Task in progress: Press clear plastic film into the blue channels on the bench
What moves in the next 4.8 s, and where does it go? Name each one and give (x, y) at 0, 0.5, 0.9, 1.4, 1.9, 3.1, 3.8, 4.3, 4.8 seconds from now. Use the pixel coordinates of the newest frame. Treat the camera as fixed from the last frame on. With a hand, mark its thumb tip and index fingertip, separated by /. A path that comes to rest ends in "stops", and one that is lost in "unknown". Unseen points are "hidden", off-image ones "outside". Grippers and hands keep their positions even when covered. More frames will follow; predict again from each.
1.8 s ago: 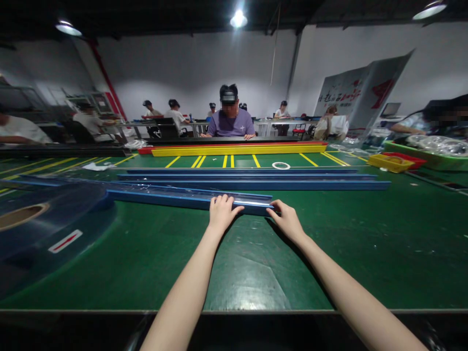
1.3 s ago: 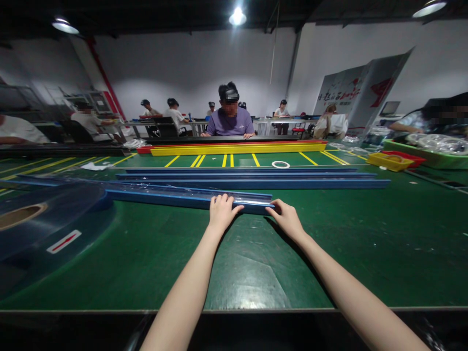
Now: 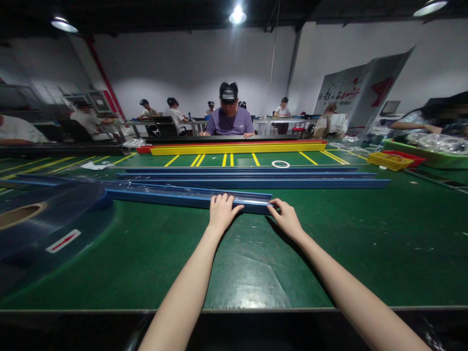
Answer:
long blue plastic channel: (152, 198) (151, 195) (152, 193) (170, 193) stops
left hand: (243, 206)/(233, 201) (238, 199)/(233, 203) (230, 201)/(237, 200) (231, 203)/(239, 199) stops
right hand: (268, 206)/(267, 206) (272, 205)/(271, 206) (281, 200)/(277, 198) (275, 203)/(275, 200) (272, 211)/(267, 203) (269, 211)/(266, 207) stops

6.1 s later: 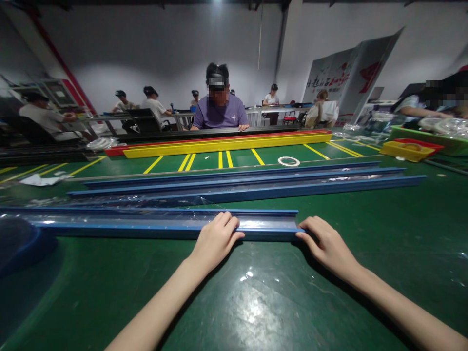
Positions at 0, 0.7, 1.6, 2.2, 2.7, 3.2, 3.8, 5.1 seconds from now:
long blue plastic channel: (146, 231) (146, 231) (158, 226) (160, 227) (160, 227) (157, 227) stops
clear plastic film strip: (161, 218) (161, 218) (172, 213) (174, 215) (173, 215) (171, 215) (167, 214) (163, 215)
left hand: (243, 232)/(237, 230) (242, 234)/(231, 231) (235, 228)/(234, 221) (234, 228)/(232, 221) (235, 228)/(233, 222) (236, 227)/(226, 230) (236, 228)/(226, 229) (235, 230)/(232, 219)
right hand: (299, 232)/(301, 235) (298, 232)/(301, 234) (322, 226)/(326, 230) (322, 227)/(325, 230) (322, 227)/(325, 229) (321, 226)/(324, 228) (306, 225)/(302, 217) (252, 211)/(259, 218)

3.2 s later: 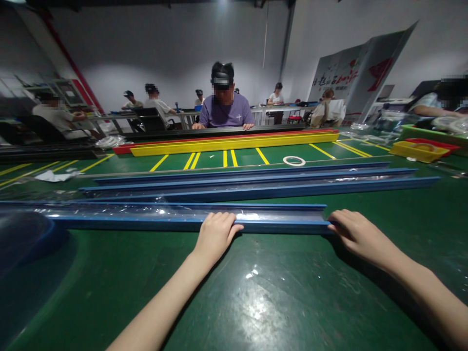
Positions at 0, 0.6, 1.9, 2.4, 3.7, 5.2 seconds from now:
long blue plastic channel: (165, 223) (161, 224) (162, 223) (188, 224) (195, 224) (195, 223)
clear plastic film strip: (178, 212) (175, 210) (170, 211) (193, 210) (198, 214) (196, 213)
left hand: (242, 225)/(232, 228) (242, 226)/(232, 227) (240, 228)/(238, 217) (242, 228)/(236, 217) (242, 228)/(230, 226) (243, 227)/(228, 224)
right hand: (328, 226)/(330, 229) (312, 225)/(309, 216) (258, 210)/(264, 217) (304, 210)/(310, 221) stops

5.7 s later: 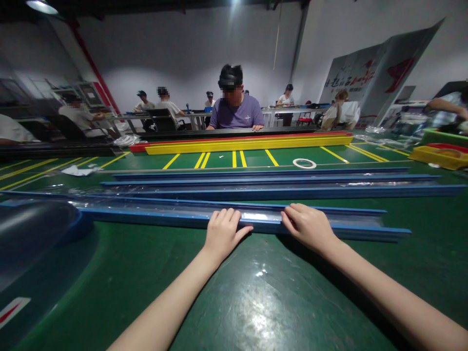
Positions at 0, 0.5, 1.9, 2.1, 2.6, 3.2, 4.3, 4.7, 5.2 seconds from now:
long blue plastic channel: (203, 219) (205, 220) (238, 221) stops
clear plastic film strip: (205, 211) (207, 211) (238, 214) (238, 214) stops
right hand: (283, 214)/(290, 222) (269, 212)/(276, 222) (318, 215)/(326, 227) (318, 215)/(325, 227) (318, 215)/(326, 227) (318, 215)/(326, 227) (316, 215)/(324, 226) (284, 213)/(292, 223) (261, 210)/(265, 219)

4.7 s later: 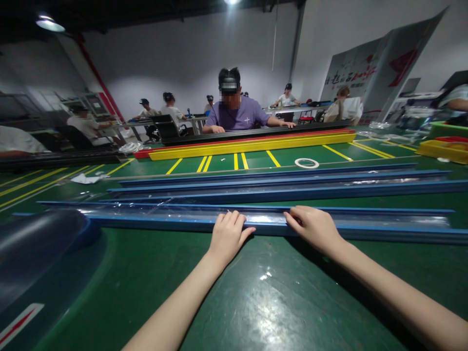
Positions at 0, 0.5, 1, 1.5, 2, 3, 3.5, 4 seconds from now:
long blue plastic channel: (243, 224) (244, 224) (249, 225) (269, 223) (275, 223) stops
clear plastic film strip: (243, 217) (244, 218) (249, 218) (265, 217) (271, 216) stops
right hand: (286, 214)/(295, 225) (264, 212)/(268, 221) (265, 211)/(270, 220) (298, 213)/(307, 224) (309, 212)/(317, 223) stops

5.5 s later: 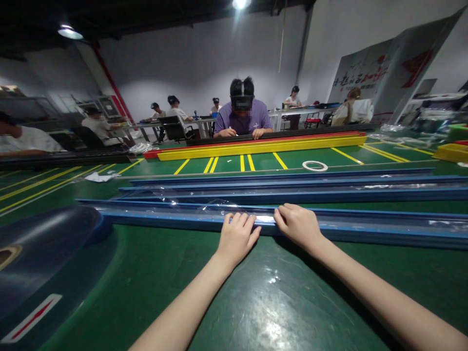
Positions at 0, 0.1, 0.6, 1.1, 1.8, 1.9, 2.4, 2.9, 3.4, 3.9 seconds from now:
long blue plastic channel: (284, 225) (283, 226) (283, 226) (290, 226) (314, 224) stops
clear plastic film strip: (280, 218) (279, 219) (280, 219) (286, 219) (307, 218) stops
right hand: (276, 210)/(281, 220) (276, 211)/(281, 221) (274, 212)/(282, 222) (277, 211)/(284, 221) (323, 214)/(333, 226) (322, 214)/(332, 225) stops

